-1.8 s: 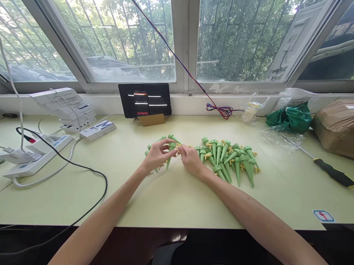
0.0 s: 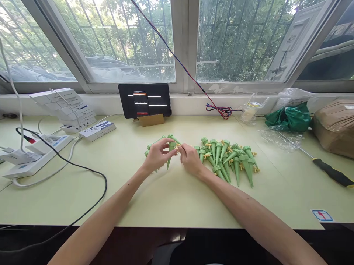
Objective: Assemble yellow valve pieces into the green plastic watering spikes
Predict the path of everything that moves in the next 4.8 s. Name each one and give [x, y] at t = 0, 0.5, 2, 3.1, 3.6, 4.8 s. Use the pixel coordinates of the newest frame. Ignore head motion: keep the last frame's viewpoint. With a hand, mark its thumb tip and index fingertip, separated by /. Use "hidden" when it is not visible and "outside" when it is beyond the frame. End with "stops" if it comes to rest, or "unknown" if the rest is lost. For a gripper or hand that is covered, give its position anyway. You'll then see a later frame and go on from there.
green plastic watering spike: [170, 156] [170, 155] [188, 157] stops
small yellow valve piece: [178, 148] [177, 146] [192, 154] stops
left hand: [179, 150]/[177, 144] [178, 149]/[176, 143] [169, 141]/[170, 147] [170, 143]/[170, 149] [168, 141]/[167, 148] [153, 131]/[156, 140]
right hand: [179, 146]/[179, 154] [179, 146]/[179, 154] [196, 143]/[196, 148] [200, 147]/[196, 148] [182, 162]/[178, 164] [163, 158]/[164, 158]

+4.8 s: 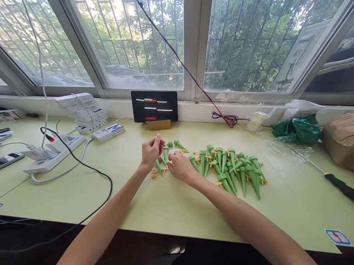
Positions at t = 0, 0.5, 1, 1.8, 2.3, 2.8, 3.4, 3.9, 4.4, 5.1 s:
small yellow valve piece: hidden hidden hidden [171, 166] [171, 166] [171, 167] hidden hidden hidden [183, 151]
left hand: [161, 135]/[164, 144] [160, 135]/[163, 144] [161, 135]/[164, 145] [171, 140]/[172, 143] [166, 136]/[168, 141] [166, 136]/[169, 141] [168, 138]/[171, 142] [170, 139]/[175, 144] [171, 140]/[175, 144] [174, 142]/[180, 147]
right hand: [169, 162]/[170, 163] [166, 164]/[167, 165] [168, 161]/[169, 163] [176, 161]/[176, 165] [174, 166]/[172, 163] [174, 168]/[171, 166] [176, 169]/[177, 169] [177, 165]/[177, 167] [179, 166]/[178, 168] [186, 152]/[184, 152]

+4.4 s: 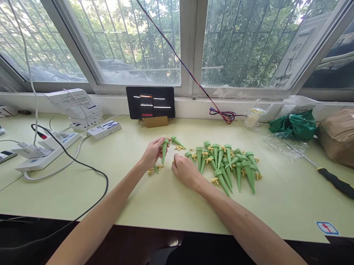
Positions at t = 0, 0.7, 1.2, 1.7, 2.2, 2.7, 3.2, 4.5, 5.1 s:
green plastic watering spike: [164, 149] [169, 153] [171, 155] [172, 155] [171, 155] [173, 155] stops
left hand: [167, 137]/[171, 141] [170, 139]/[176, 144] [173, 142]/[179, 146] [173, 143]/[179, 146] [174, 143]/[179, 147] [176, 146]/[180, 147] stops
right hand: [176, 163]/[175, 165] [182, 149]/[180, 149] [180, 149]/[177, 149] [179, 150]/[177, 150] [177, 152]/[174, 153] [180, 149]/[177, 151] [180, 148]/[180, 150] [179, 150]/[180, 152] [179, 150]/[180, 153]

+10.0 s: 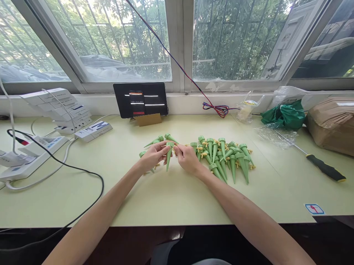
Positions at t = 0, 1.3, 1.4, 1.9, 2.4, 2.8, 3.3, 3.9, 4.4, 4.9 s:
green plastic watering spike: [169, 155] [170, 155] [170, 155] [166, 156] [163, 157] [162, 156] [162, 156] [163, 156] [170, 154] [169, 163]
small yellow valve piece: [174, 148] [174, 149] [174, 149] [174, 149] hidden hidden hidden hidden [175, 149] [174, 156]
left hand: [171, 146]/[177, 145] [171, 146]/[177, 147] [171, 146]/[176, 150] [171, 146]/[178, 147] [173, 148]/[172, 155] [172, 147]/[171, 154] [172, 148]/[170, 154] [172, 147]/[170, 153] [172, 146]/[173, 149] [171, 153]/[169, 158]

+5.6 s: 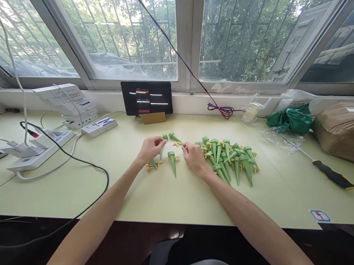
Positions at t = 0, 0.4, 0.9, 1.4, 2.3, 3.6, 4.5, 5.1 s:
left hand: [167, 141]/[165, 147] [167, 142]/[165, 147] [168, 142]/[166, 148] [175, 152]/[173, 154] [175, 154]/[172, 155] [176, 154]/[172, 155] [177, 154]/[172, 156] [172, 152]/[171, 152]
right hand: [183, 147]/[182, 151] [183, 147]/[181, 151] [183, 148]/[182, 151] [182, 149]/[181, 151] [181, 151]/[180, 153] [149, 182]/[151, 179] [160, 177]/[155, 180] [168, 161]/[158, 163]

